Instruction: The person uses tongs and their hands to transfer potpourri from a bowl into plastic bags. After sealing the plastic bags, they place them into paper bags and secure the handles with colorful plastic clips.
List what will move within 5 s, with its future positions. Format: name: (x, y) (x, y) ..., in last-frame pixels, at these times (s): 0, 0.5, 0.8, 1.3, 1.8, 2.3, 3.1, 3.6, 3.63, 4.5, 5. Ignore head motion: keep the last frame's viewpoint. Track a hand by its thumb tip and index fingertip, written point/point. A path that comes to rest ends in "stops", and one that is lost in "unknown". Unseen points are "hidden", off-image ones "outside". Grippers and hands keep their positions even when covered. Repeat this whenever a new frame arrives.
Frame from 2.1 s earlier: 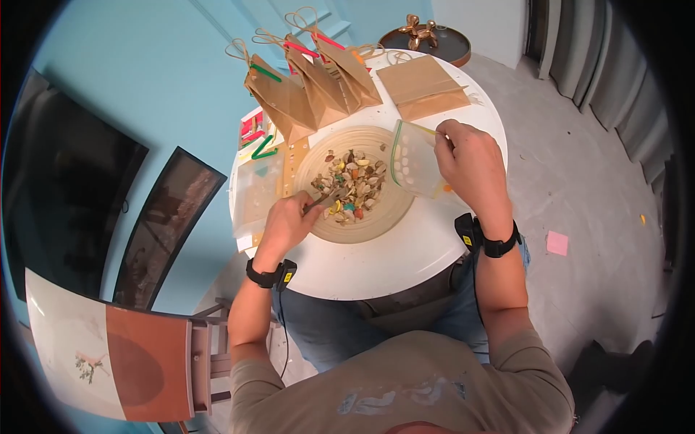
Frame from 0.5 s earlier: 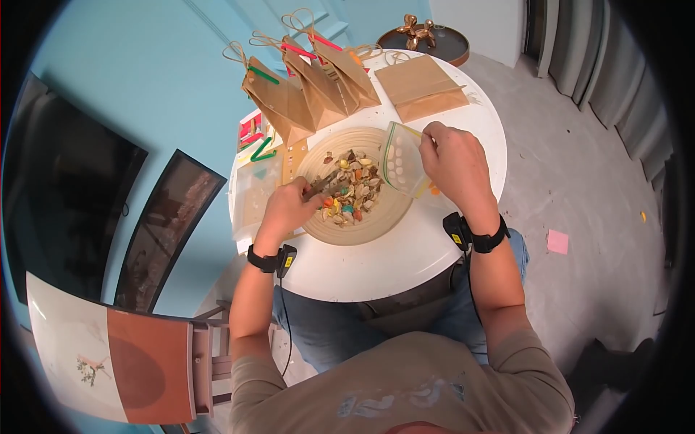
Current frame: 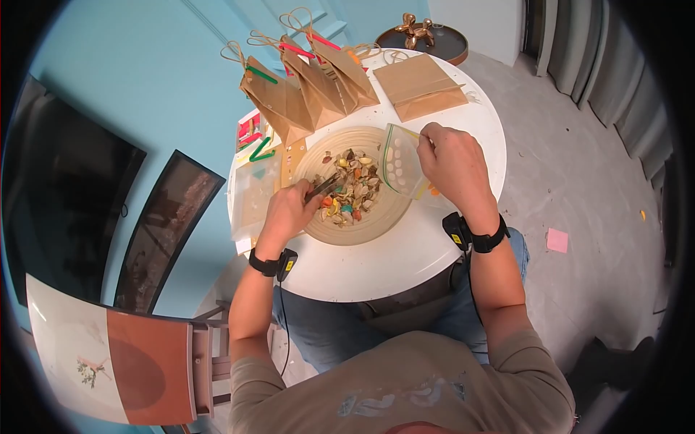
metal tongs: (321, 188) (333, 181) (354, 181) (324, 169) (325, 178) (319, 177) (323, 188) (333, 186) (332, 187) (340, 185) (307, 202)
left hand: (320, 197)/(308, 196) (325, 194)/(314, 188) (355, 191)/(337, 181) (317, 180)/(304, 179) (322, 188)/(310, 185) (313, 188)/(303, 186) (321, 201)/(305, 197) (332, 201)/(319, 196) (331, 201)/(319, 195) (334, 199)/(321, 197) (305, 215)/(291, 214)

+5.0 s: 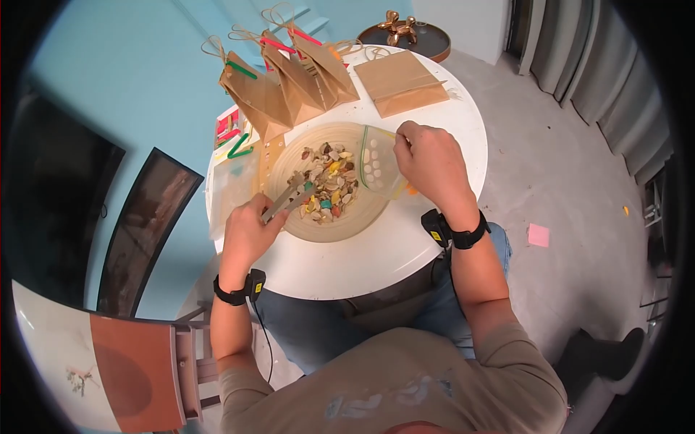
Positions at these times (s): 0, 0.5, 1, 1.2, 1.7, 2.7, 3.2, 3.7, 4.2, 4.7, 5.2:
metal tongs: (286, 199) (288, 208) (288, 207) (288, 202) (332, 163) (303, 212) (306, 206) (311, 176) (291, 171) (296, 188) (305, 194)
left hand: (284, 212)/(269, 211) (286, 220)/(273, 221) (286, 218)/(275, 220) (282, 213)/(272, 216) (325, 179)/(311, 179) (299, 223)/(284, 225) (301, 217)/(289, 220) (303, 193)/(290, 196) (288, 182)/(274, 186) (290, 199)/(276, 203) (301, 205)/(290, 204)

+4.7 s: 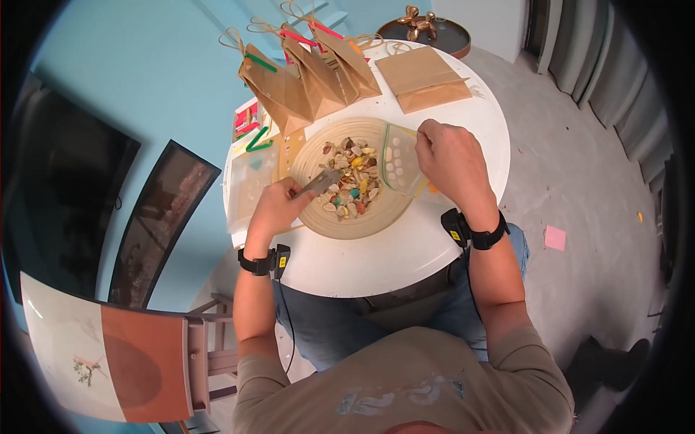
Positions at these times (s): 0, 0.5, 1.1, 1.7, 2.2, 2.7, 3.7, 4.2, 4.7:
metal tongs: (317, 183) (327, 190) (325, 179) (316, 169) (338, 173) (330, 175) (351, 164) (347, 172) (339, 165)
left hand: (312, 194)/(297, 198) (323, 200)/(311, 200) (318, 194)/(306, 194) (310, 181)/(295, 183) (333, 184)/(319, 185) (323, 185)/(310, 188) (342, 173)/(325, 177) (345, 181)/(331, 179) (330, 179)/(316, 179)
right hand: (424, 135)/(429, 143) (418, 137)/(423, 146) (413, 138)/(419, 146) (420, 137)/(423, 141) (423, 135)/(427, 142) (425, 135)/(429, 142) (440, 128)/(442, 136) (438, 129)/(442, 137) (431, 130)/(433, 138)

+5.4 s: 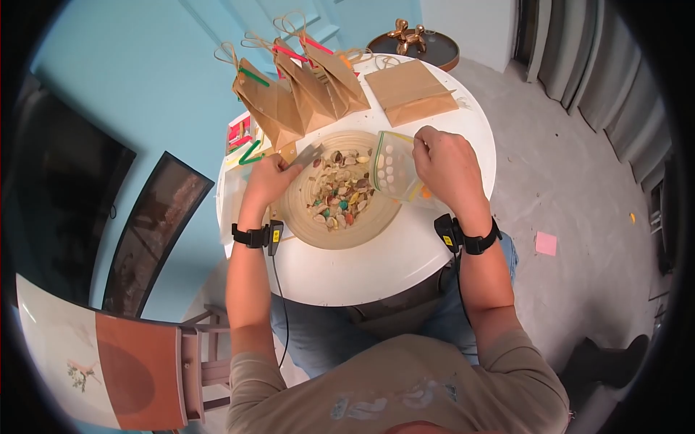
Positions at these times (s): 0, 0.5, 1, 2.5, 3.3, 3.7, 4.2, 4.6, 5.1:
metal tongs: (304, 157) (332, 169) (329, 171) (341, 191) (327, 176) (367, 175) (327, 153) (353, 164) (359, 173)
clear zip bag with green seal: (399, 168) (398, 168) (398, 168) (404, 165) (404, 167) (404, 167) (408, 164) stops
left hand: (299, 168)/(285, 173) (324, 180)/(310, 181) (321, 182)/(310, 184) (337, 202)/(326, 194) (319, 191)/(307, 187) (360, 191)/(344, 185) (325, 163)/(309, 167) (353, 174)/(337, 172) (356, 187)/(341, 182)
right hand: (421, 141)/(425, 150) (418, 141)/(422, 149) (417, 144)/(420, 149) (427, 137)/(430, 146) (422, 140)/(425, 147) (422, 139)/(425, 148) (430, 136)/(432, 144) (433, 134)/(433, 140) (436, 133)/(436, 140)

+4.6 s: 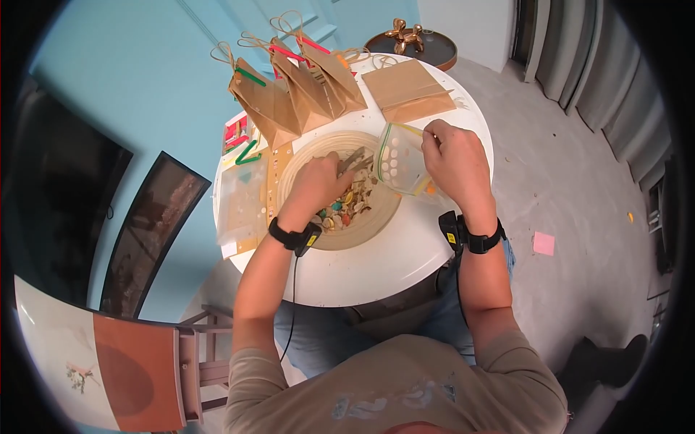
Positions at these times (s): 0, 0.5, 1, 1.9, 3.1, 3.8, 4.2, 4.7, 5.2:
metal tongs: (350, 164) (356, 174) (334, 151) (310, 191) (358, 171) (297, 208) (309, 214) (316, 204) (306, 194)
clear zip bag with green seal: (405, 162) (408, 163) (409, 162) (404, 166) (398, 171) (398, 168) (394, 173) stops
left hand: (349, 174)/(333, 173) (353, 187)/(337, 183) (329, 163)/(315, 156) (304, 198)/(293, 197) (350, 182)/(337, 171) (288, 219)/(276, 221) (307, 225)/(293, 221) (310, 215)/(298, 216) (300, 206)/(290, 205)
right hand: (430, 135)/(430, 141) (433, 134)/(433, 140) (435, 133)/(436, 141) (424, 137)/(426, 145) (412, 141)/(416, 150) (418, 140)/(422, 148) (411, 144)/(415, 153) unknown

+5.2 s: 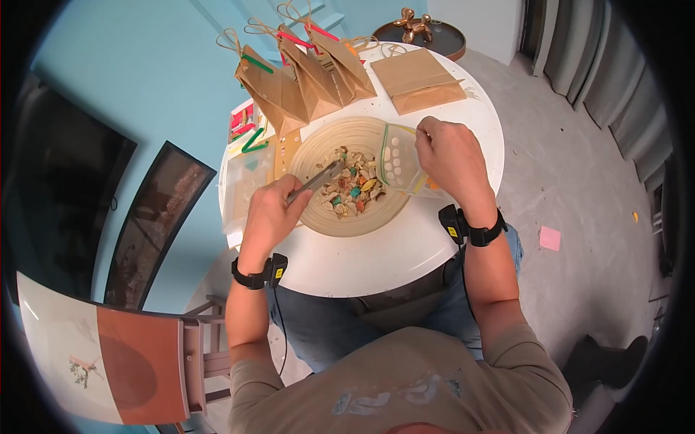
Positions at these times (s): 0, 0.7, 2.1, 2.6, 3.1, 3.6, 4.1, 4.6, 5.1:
metal tongs: (316, 181) (335, 197) (375, 168) (321, 163) (344, 178) (343, 182) (330, 171) (336, 156) (352, 166)
left hand: (310, 194)/(299, 192) (332, 208)/(316, 201) (363, 181)/(349, 173) (316, 175)/(300, 177) (341, 187)/(323, 188) (340, 191)/(327, 190) (322, 184)/(310, 185) (330, 172)/(314, 171) (345, 173)/(333, 176)

